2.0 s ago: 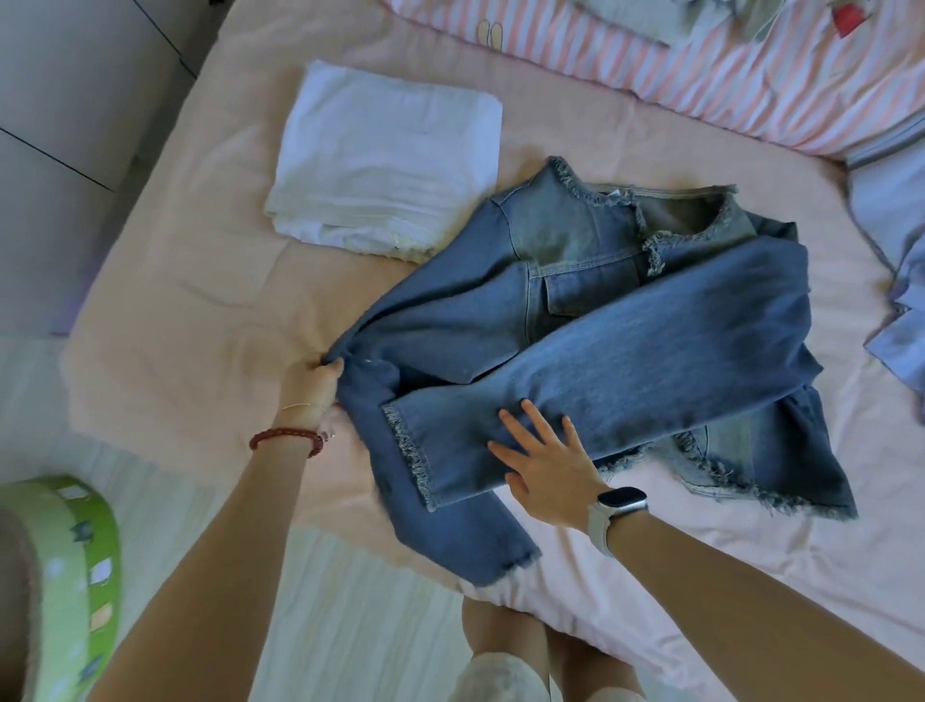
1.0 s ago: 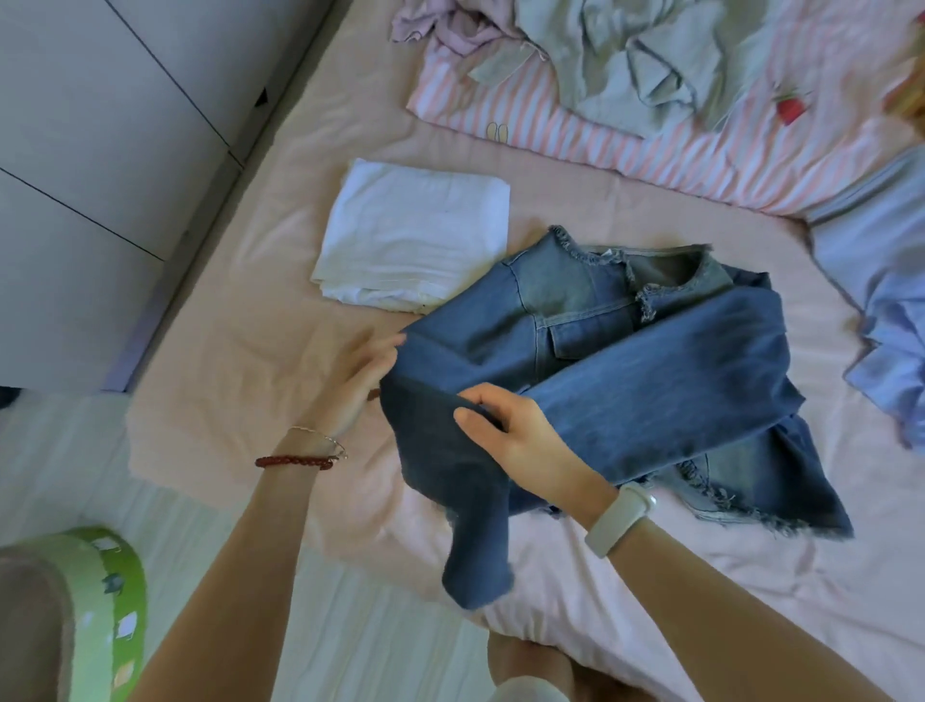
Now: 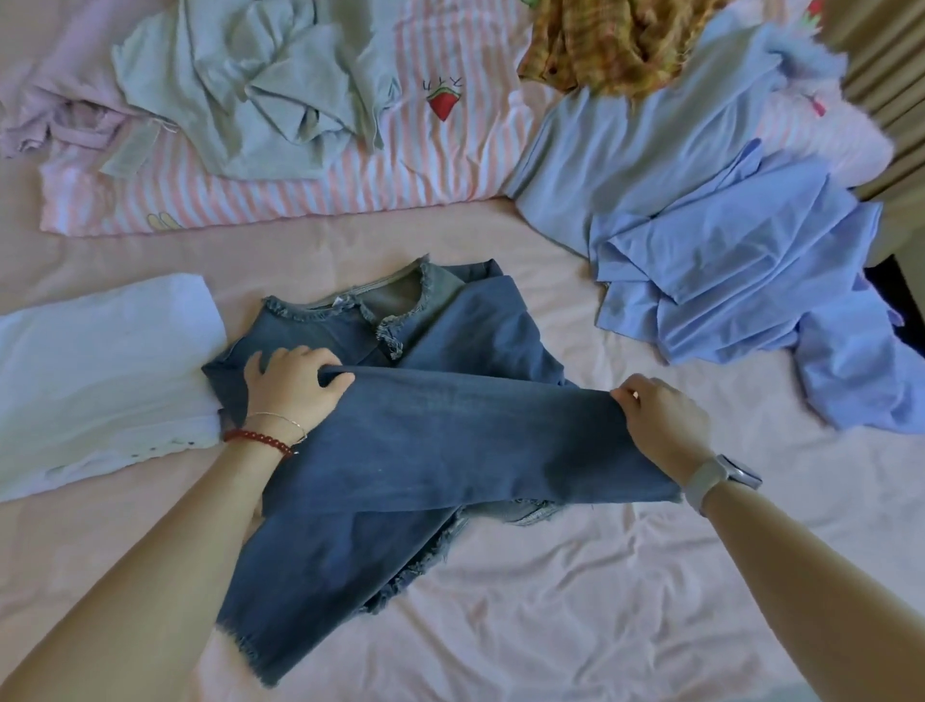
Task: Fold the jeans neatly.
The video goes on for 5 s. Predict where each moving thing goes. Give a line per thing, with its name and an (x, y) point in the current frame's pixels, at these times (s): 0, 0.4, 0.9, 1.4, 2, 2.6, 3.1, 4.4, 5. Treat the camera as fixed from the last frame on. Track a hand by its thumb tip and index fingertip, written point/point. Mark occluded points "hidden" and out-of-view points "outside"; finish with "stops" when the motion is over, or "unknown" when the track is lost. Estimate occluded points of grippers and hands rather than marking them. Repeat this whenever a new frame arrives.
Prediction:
frayed denim jacket: (405, 420) (409, 414) (418, 410) (413, 406) (400, 400) (327, 449) (325, 453) (357, 480) (381, 602)
left hand: (344, 368)/(335, 375) (424, 455)/(392, 410) (433, 284)/(397, 275) (392, 279)/(372, 278) (458, 388)/(447, 346) (240, 498)/(283, 499) (285, 536)/(281, 539) (353, 564)/(303, 450) (299, 579)/(284, 533)
right hand: (625, 381)/(627, 390) (574, 382)/(572, 372) (516, 332)/(517, 338) (538, 317)/(538, 334) (527, 369)/(524, 344) (318, 527)/(311, 485) (403, 482)/(402, 446) (431, 512)/(392, 406) (442, 483)/(440, 434)

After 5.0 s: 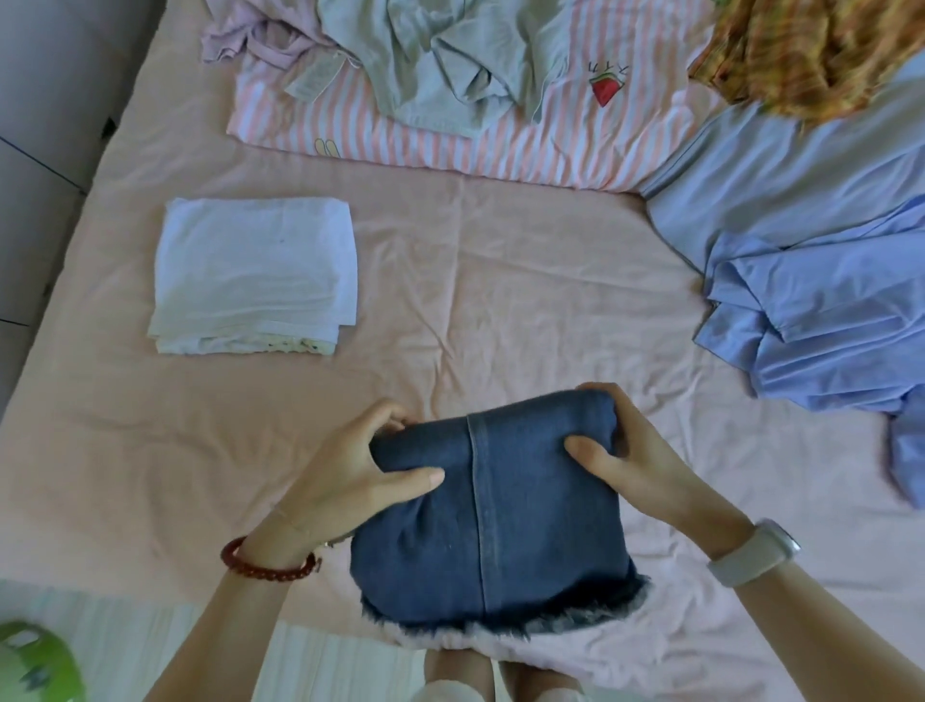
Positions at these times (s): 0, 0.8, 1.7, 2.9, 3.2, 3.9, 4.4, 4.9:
frayed denim jacket: (494, 514) (481, 447) (468, 430) (257, 264) (291, 260) stops
left hand: (442, 475)/(427, 437) (474, 445)/(455, 408) (437, 447)/(406, 433) (183, 277)/(141, 219) (190, 266)/(165, 204) (250, 309)/(230, 269) (651, 419)/(652, 361) (698, 435)/(691, 374)
right hand: (559, 436)/(563, 396) (509, 433)/(507, 400) (528, 418)/(531, 380) (270, 265)/(300, 217) (269, 248)/(278, 209) (357, 341)/(362, 306) (744, 469)/(761, 440) (879, 343)/(872, 330)

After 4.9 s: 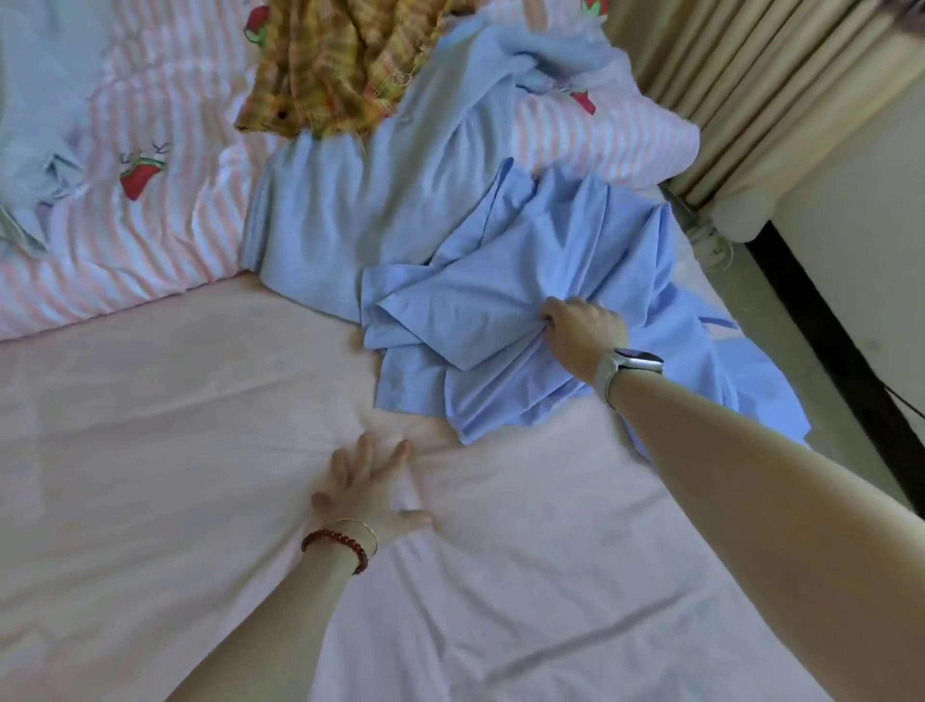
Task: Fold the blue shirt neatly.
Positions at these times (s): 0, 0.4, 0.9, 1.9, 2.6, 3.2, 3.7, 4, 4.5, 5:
blue button-up shirt: (556, 304) (506, 425) (506, 444) (499, 562) outside hidden hidden hidden hidden hidden
left hand: (431, 511)/(407, 436) (350, 433)/(317, 393) (312, 607)/(324, 598) outside unknown
right hand: (554, 319)/(549, 305) (423, 686)/(402, 648) (506, 480)/(519, 485) outside/(590, 665) unknown

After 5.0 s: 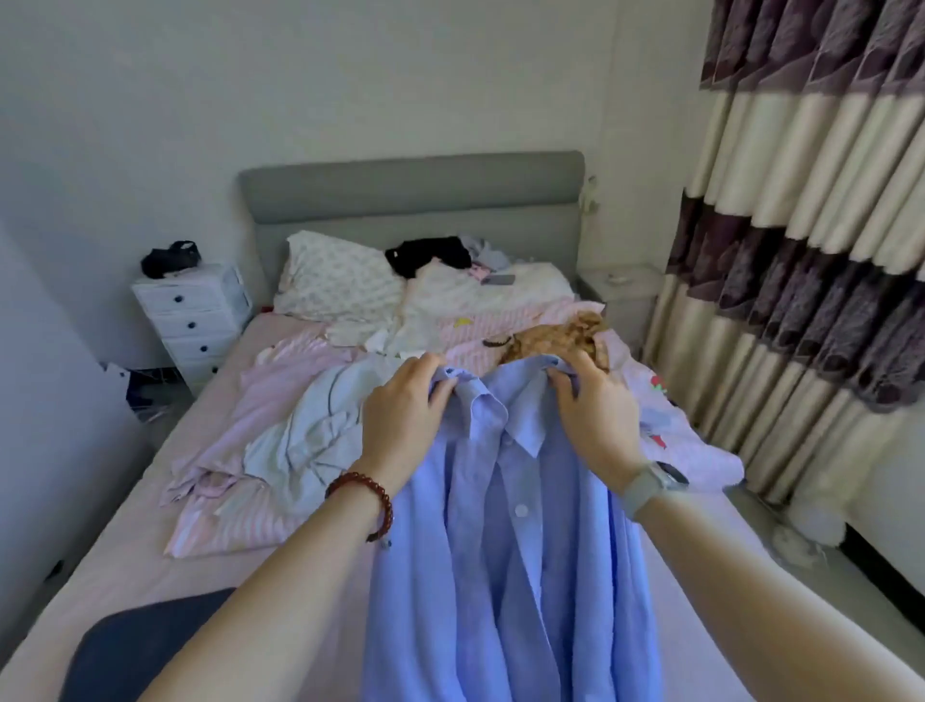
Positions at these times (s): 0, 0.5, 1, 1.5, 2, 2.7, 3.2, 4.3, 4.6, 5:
blue button-up shirt: (509, 557) (508, 669) (500, 666) (499, 685) (498, 691) outside outside outside stops
left hand: (449, 373)/(437, 370) (457, 680)/(447, 661) outside outside outside outside outside outside outside (425, 595)/(423, 584)
right hand: (559, 366)/(563, 365) (555, 661)/(548, 641) outside outside outside outside outside outside outside (489, 581)/(479, 576)

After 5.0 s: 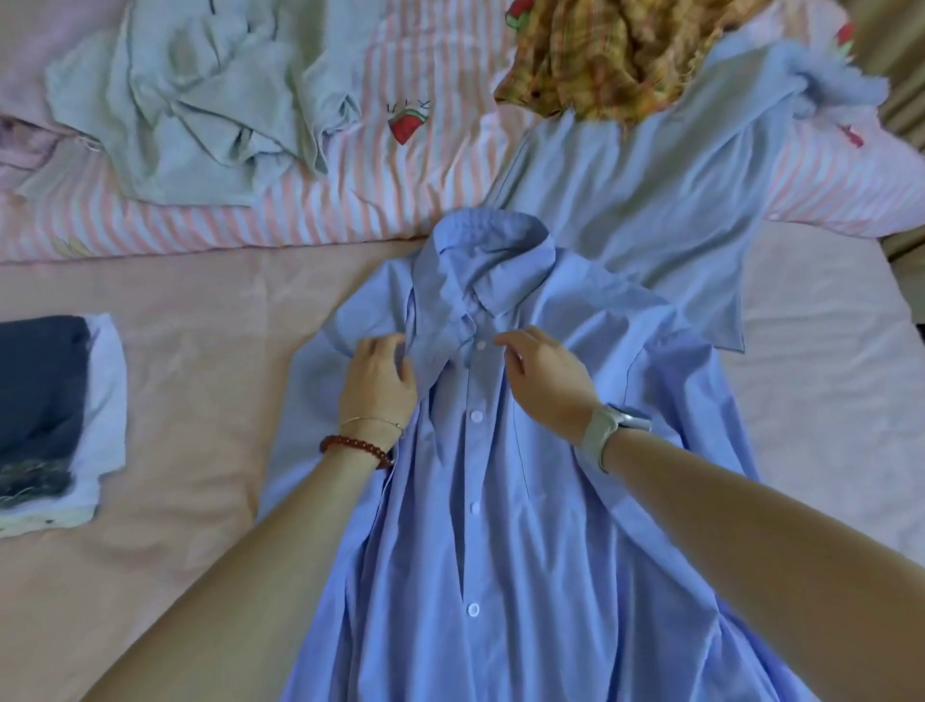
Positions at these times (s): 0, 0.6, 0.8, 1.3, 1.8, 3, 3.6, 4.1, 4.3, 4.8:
blue button-up shirt: (499, 514) (497, 461) (492, 460) (517, 497) (528, 518) (509, 501) (504, 494) (501, 510) (509, 515) (504, 527)
left hand: (401, 354)/(398, 336) (471, 229)/(464, 232) (460, 248)/(461, 231) (381, 448)/(334, 436) (148, 479)/(136, 486) outside outside outside outside outside
right hand: (513, 343)/(495, 333) (511, 248)/(501, 251) (519, 260)/(510, 238) (456, 467)/(471, 484) (424, 531)/(446, 531) outside outside outside/(406, 688) outside/(373, 654) (239, 615)/(232, 639)

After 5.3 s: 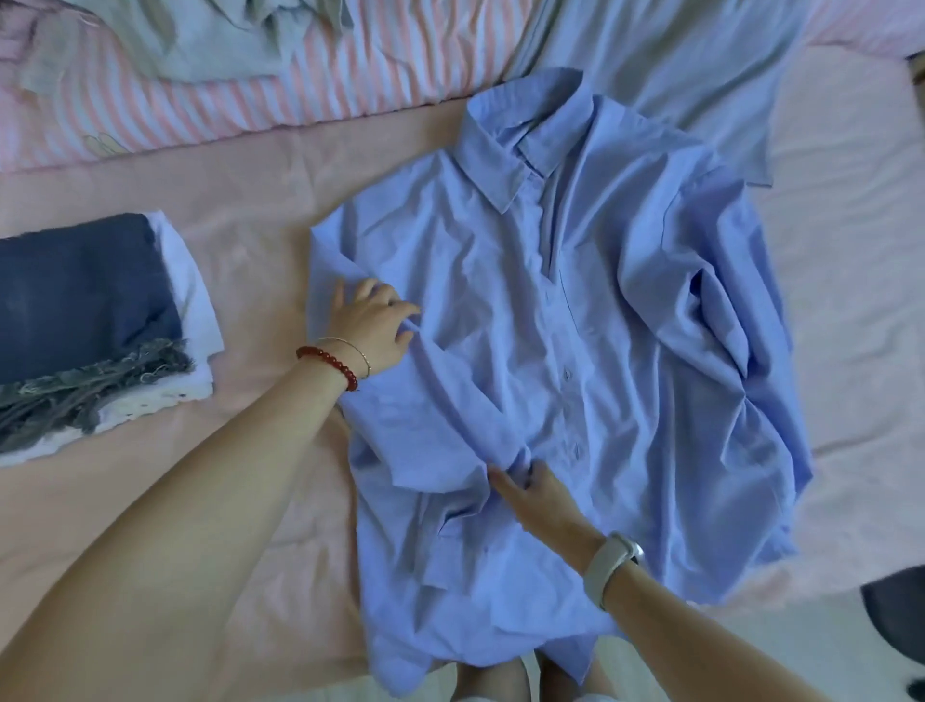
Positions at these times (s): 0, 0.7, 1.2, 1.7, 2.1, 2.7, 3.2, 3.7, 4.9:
blue button-up shirt: (556, 369) (558, 381) (572, 368) (654, 238) (697, 207) (721, 205) (761, 195) (730, 212) (631, 396)
left hand: (408, 324)/(415, 305) (471, 296)/(466, 240) (614, 329)/(594, 299) (802, 206)/(793, 162) (841, 240)/(836, 199) (914, 239)/(912, 192) (894, 255)/outside (890, 309)/(918, 280) (475, 441)/(478, 393)
right hand: (485, 465)/(513, 482) (697, 387)/(691, 385) (861, 375)/(864, 387) outside outside outside outside outside (631, 512)/(603, 487)

